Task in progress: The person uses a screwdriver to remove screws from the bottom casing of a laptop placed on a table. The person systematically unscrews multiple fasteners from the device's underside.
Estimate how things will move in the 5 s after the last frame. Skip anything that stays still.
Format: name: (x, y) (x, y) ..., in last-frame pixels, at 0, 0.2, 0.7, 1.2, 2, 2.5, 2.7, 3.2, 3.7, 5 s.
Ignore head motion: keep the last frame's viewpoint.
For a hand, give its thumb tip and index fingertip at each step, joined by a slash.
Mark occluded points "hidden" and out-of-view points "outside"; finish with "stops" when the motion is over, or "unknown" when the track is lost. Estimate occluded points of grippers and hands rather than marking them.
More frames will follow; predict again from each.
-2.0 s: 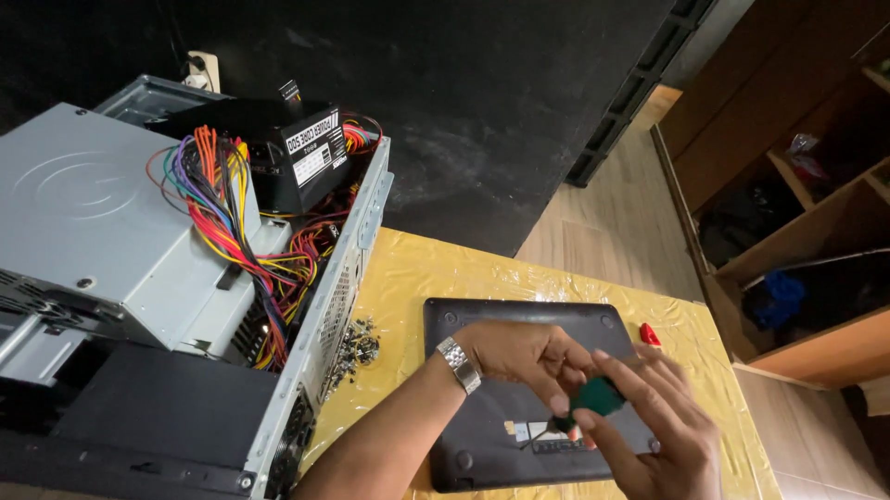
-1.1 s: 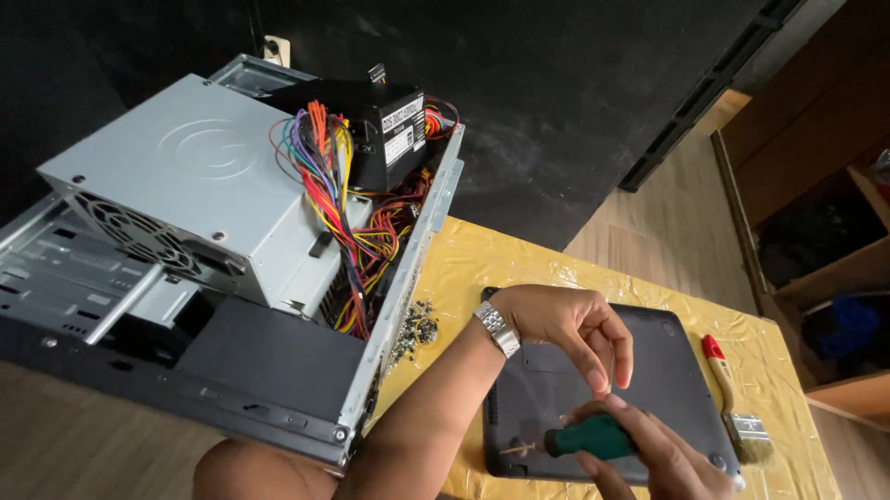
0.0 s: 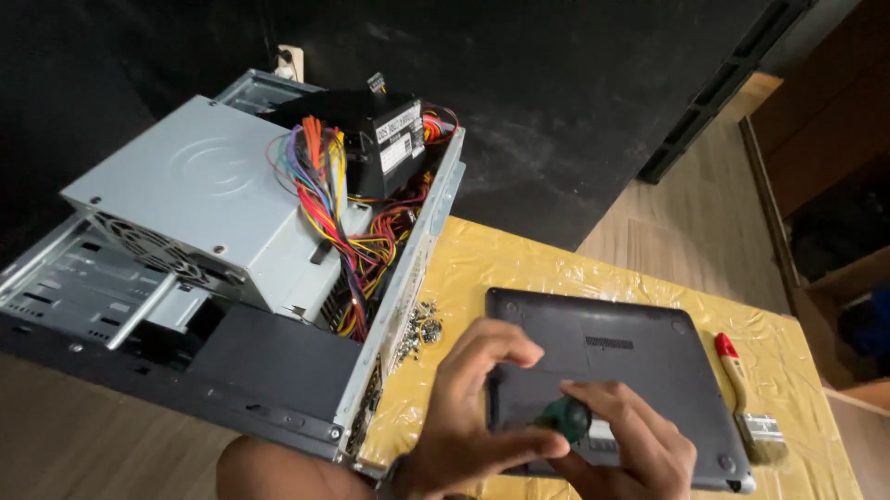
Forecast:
green-handled screwdriver: (562, 418) (551, 417) (559, 429) (575, 452) (563, 456) (557, 447) (577, 435) (609, 315) (592, 302) (594, 275)
left hand: (556, 437)/(539, 360) (583, 457)/(545, 385) (589, 449)/(590, 406) (610, 465)/(615, 430) (598, 465)/(608, 437) (577, 456)/(600, 434) (571, 447)/(584, 378) (525, 427)/(508, 372) (524, 419)/(508, 369) (627, 295)/(635, 265)
right hand: (523, 433)/(565, 388) (521, 420)/(556, 396) (547, 434)/(544, 382) (568, 455)/(577, 409) (550, 460)/(569, 417) (519, 463)/(516, 408) (542, 446)/(551, 425) (578, 334)/(631, 274) (567, 328)/(599, 263) (562, 317)/(568, 309)

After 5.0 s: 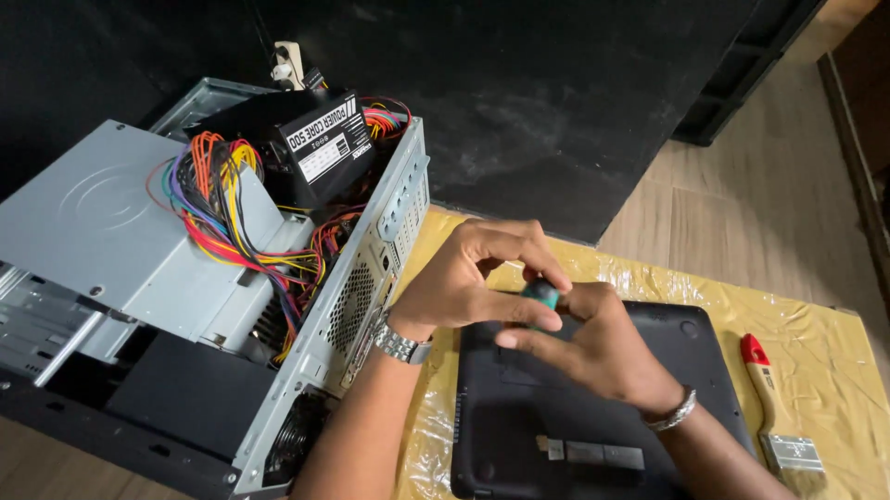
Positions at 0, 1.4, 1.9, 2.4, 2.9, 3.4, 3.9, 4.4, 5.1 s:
green-handled screwdriver: (538, 296) (530, 319) (523, 318) (536, 316) (522, 310) (497, 337) (488, 343) (478, 350) (477, 358)
left hand: (560, 328)/(569, 289) (540, 311)/(570, 292) (538, 307)/(566, 289) (538, 300)/(562, 283) (529, 321)/(559, 285) (521, 341)/(543, 317) (503, 361)/(517, 331) (493, 364)/(503, 330) (453, 355)/(485, 350)
right hand: (513, 340)/(522, 330) (506, 349)/(511, 321) (502, 350)/(501, 313) (498, 352)/(506, 319) (507, 347)/(507, 327) (481, 363)/(487, 346) (475, 368)/(490, 353) (471, 371)/(513, 372) (468, 379)/(460, 347)

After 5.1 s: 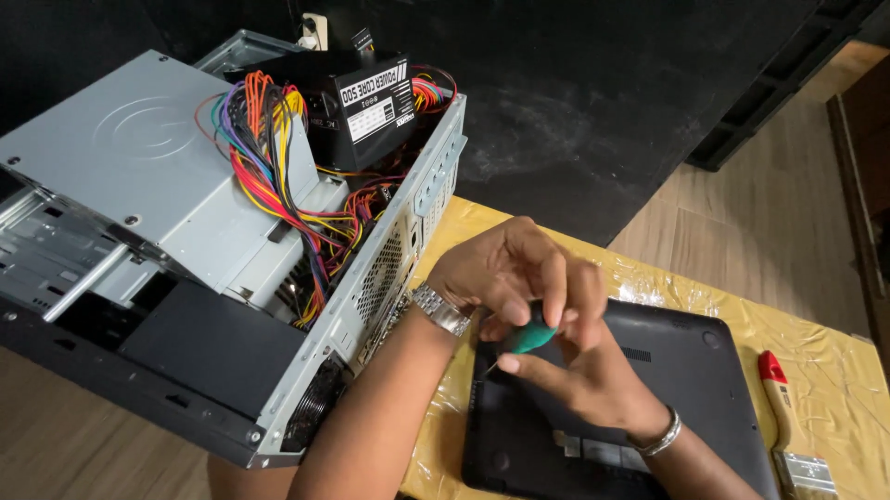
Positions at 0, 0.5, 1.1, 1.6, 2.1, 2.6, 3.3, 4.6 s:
green-handled screwdriver: (526, 336) (524, 335) (537, 333) (543, 328) (548, 326) (599, 268) (600, 264) (557, 244)
left hand: (522, 323)/(551, 323) (528, 318)/(551, 320) (524, 335)/(557, 328) (536, 335)/(564, 322) (561, 319)/(588, 300) (615, 295)/(639, 237) (621, 297)/(639, 239) (592, 205)/(592, 178)
right hand: (503, 361)/(494, 328) (501, 361)/(494, 330) (496, 369)/(497, 321) (497, 362)/(494, 320) (517, 350)/(500, 331) (552, 295)/(553, 296) (556, 290)/(559, 300) (571, 300)/(567, 277)

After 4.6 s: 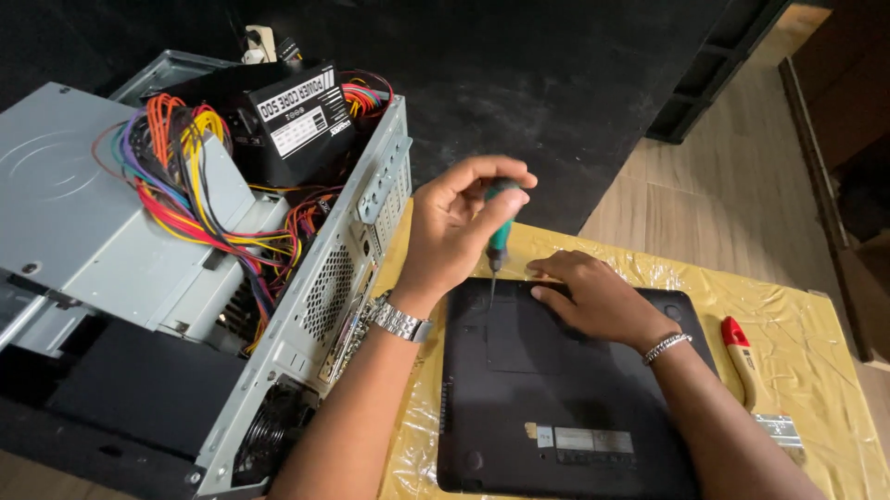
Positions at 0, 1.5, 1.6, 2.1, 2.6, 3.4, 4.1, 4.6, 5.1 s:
green-handled screwdriver: (498, 239) (508, 235) (509, 235) (518, 224) (508, 223) (470, 182) (460, 218) (459, 210) (461, 211)
left hand: (526, 197)/(524, 169) (522, 189)/(538, 169) (534, 200)/(538, 170) (555, 226)/(552, 172) (530, 197)/(531, 140) (491, 174)/(492, 134) (468, 157)/(480, 149) (460, 157)/(472, 144) (465, 153)/(465, 143)
right hand: (532, 290)/(528, 268) (527, 288)/(528, 276) (527, 287)/(528, 276) (528, 288)/(527, 278) (527, 289)/(527, 277) (526, 289)/(528, 278) (531, 286)/(527, 281) (553, 287)/(544, 276) (560, 301)/(556, 288)

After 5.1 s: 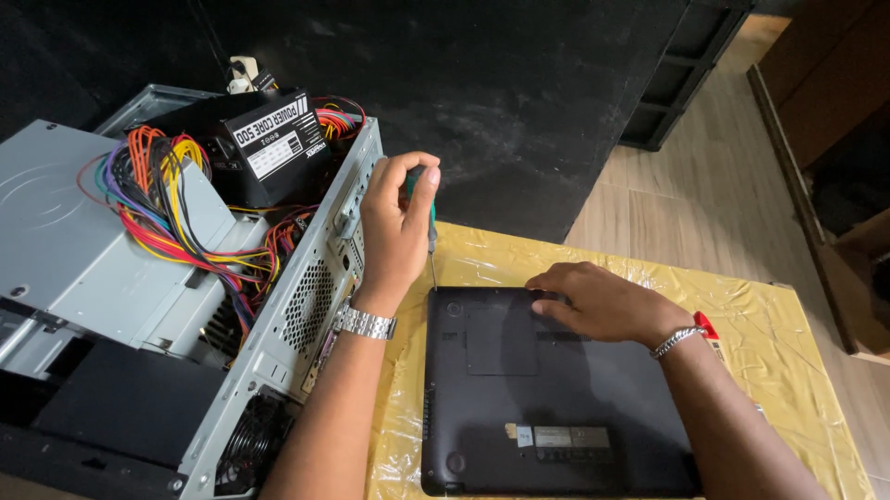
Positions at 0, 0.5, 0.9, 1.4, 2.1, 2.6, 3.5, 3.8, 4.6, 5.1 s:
green-handled screwdriver: (431, 222) (421, 214) (409, 192) (413, 183) (426, 178) (443, 210) (484, 229) (482, 231) (507, 208) (529, 237)
left hand: (431, 168)/(432, 159) (407, 167)/(416, 162) (423, 166)/(422, 155) (425, 168)/(431, 159) (435, 177)/(437, 154) (431, 175)/(423, 138) (486, 201)/(485, 168) (483, 201)/(482, 165) (511, 211)/(522, 173) (554, 238)/(556, 193)
right hand: (534, 304)/(531, 292) (529, 302)/(529, 292) (540, 299)/(531, 290) (539, 300)/(527, 288) (536, 299)/(529, 291) (540, 299)/(530, 290) (537, 298)/(532, 294) (535, 296)/(534, 296) (519, 265)/(509, 223) (517, 254)/(515, 236)

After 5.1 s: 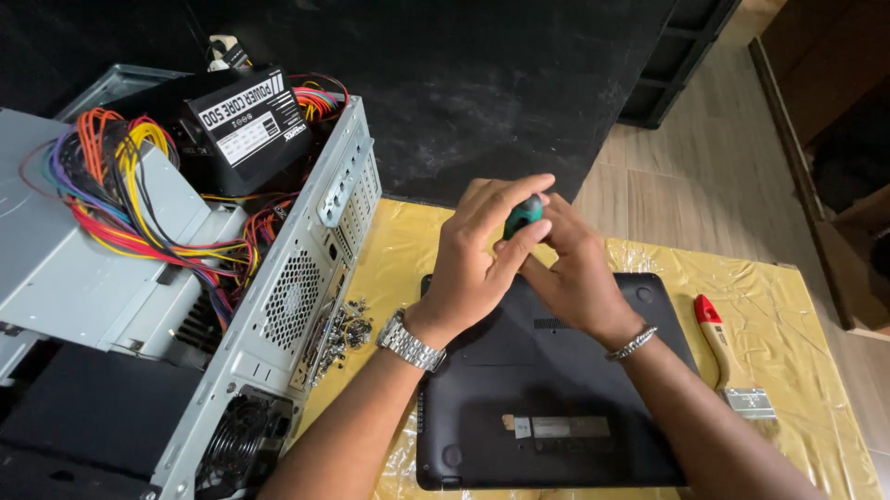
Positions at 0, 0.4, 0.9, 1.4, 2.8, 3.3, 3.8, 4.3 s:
green-handled screwdriver: (520, 222) (509, 218) (544, 220) (524, 226) (530, 234) (520, 228) (513, 221) (521, 193)
left hand: (546, 224)/(548, 175) (536, 216)/(540, 168) (549, 230)/(550, 182) (552, 232)/(552, 183) (546, 236)/(560, 194) (530, 227)/(550, 170) (546, 224)/(532, 184) (560, 183)/(551, 160)
right hand: (508, 241)/(506, 221) (513, 247)/(508, 228) (514, 246)/(512, 226) (518, 248)/(513, 230) (510, 261)/(526, 258) (514, 254)/(505, 241) (508, 255)/(511, 250) (514, 237)/(507, 225)

